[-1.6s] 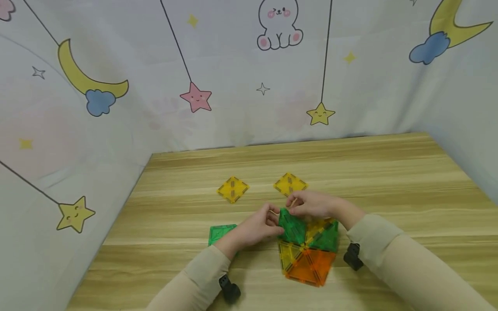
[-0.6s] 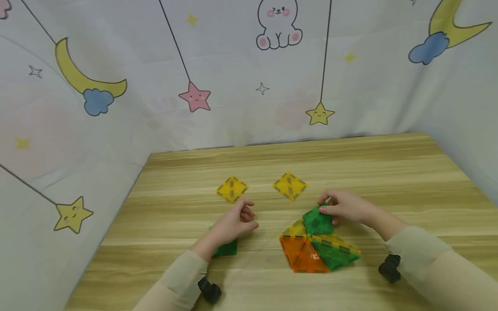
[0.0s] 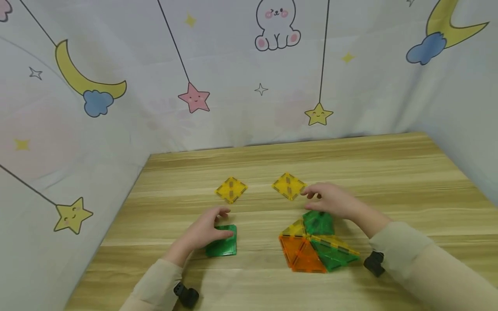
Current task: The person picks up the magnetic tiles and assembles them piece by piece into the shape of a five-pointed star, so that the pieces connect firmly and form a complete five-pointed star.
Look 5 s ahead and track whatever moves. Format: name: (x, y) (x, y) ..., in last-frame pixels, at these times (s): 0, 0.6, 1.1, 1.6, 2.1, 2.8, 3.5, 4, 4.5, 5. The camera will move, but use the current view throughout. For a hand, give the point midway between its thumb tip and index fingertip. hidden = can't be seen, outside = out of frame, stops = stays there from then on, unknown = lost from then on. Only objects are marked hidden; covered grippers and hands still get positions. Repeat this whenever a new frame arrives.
multicolored magnetic tile star assembly: (314, 244) (314, 244) (314, 244) (314, 244) (314, 244) (314, 244) (314, 244) (322, 237) (333, 233) (329, 234)
green magnetic tile pair: (222, 241) (232, 236) (250, 229) (255, 231) (255, 225) (280, 222) (290, 226) (302, 219) (313, 213) (308, 212)
left hand: (229, 220) (226, 232) (243, 225) (245, 230) (244, 220) (264, 217) (272, 221) stops
right hand: (297, 200) (265, 220) (258, 226) (261, 226) (258, 217) (276, 204) (273, 207) (288, 203) (302, 192) (293, 193)

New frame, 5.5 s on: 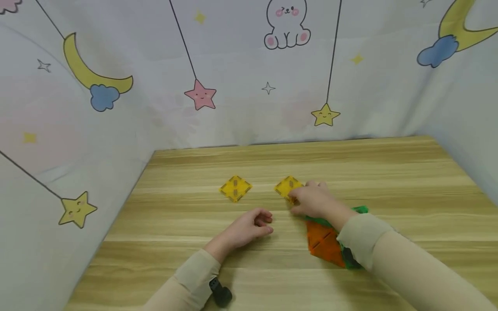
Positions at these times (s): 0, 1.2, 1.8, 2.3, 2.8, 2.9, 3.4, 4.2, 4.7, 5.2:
green magnetic tile pair: (319, 220) (319, 220) (319, 220) (319, 220) (319, 220) (319, 220) (329, 213) (325, 213) (323, 212) (318, 208)
yellow magnetic tile pair: (289, 188) (270, 222) (266, 224) (281, 226) (294, 233) (295, 232) (302, 235) (307, 236) (309, 236) (304, 229)
left hand: (268, 221) (258, 218) (256, 219) (265, 215) (279, 221) (280, 221) (285, 225) (290, 227) (291, 231) (285, 222)
right hand: (284, 204) (274, 220) (269, 218) (277, 208) (283, 214) (285, 213) (304, 199) stops

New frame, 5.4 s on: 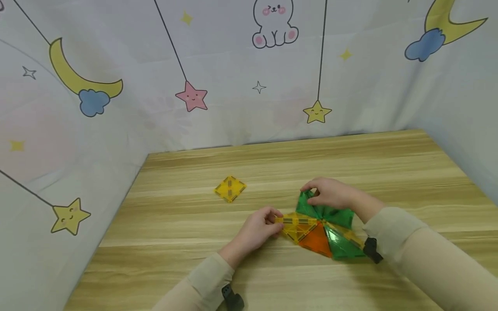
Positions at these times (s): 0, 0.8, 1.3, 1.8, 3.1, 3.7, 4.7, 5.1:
yellow magnetic tile pair: (230, 188) (231, 188) (235, 198) (238, 212) (259, 253) (261, 250) (312, 251) (317, 247)
left hand: (279, 220) (235, 195) (231, 200) (235, 211) (248, 247) (249, 242) (294, 238) (299, 235)
right hand: (299, 196) (295, 193) (295, 191) (285, 202) (268, 253) (268, 248) (303, 246) (310, 244)

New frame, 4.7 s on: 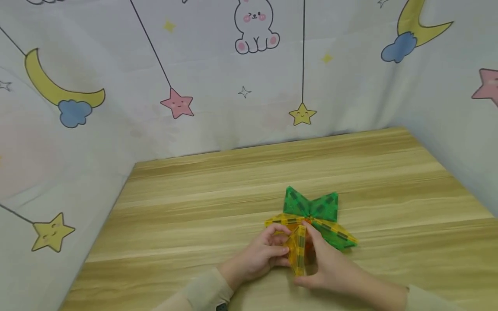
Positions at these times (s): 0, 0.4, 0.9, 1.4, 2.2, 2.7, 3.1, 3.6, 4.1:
multicolored magnetic tile star assembly: (311, 220) (311, 220) (311, 220) (311, 220) (310, 222) (308, 223) (293, 223) (284, 226) (281, 227)
green magnetic tile pair: (295, 203) (295, 203) (295, 203) (295, 203) (296, 203) (294, 202) (279, 203) stops
yellow magnetic tile pair: (283, 221) (283, 221) (283, 221) (283, 221) (288, 227) (282, 225) (267, 226) (260, 224) (259, 223)
yellow magnetic tile pair: (300, 251) (305, 247) (308, 247) (309, 245) (306, 247) (303, 247) (291, 247) (275, 248) (269, 249)
left hand: (284, 239) (289, 236) (294, 237) (297, 243) (284, 233) (268, 222) (257, 224) (247, 218) (244, 216)
right hand: (292, 246) (300, 244) (302, 244) (301, 242) (313, 233) (325, 232) (311, 230) (308, 213) (306, 208)

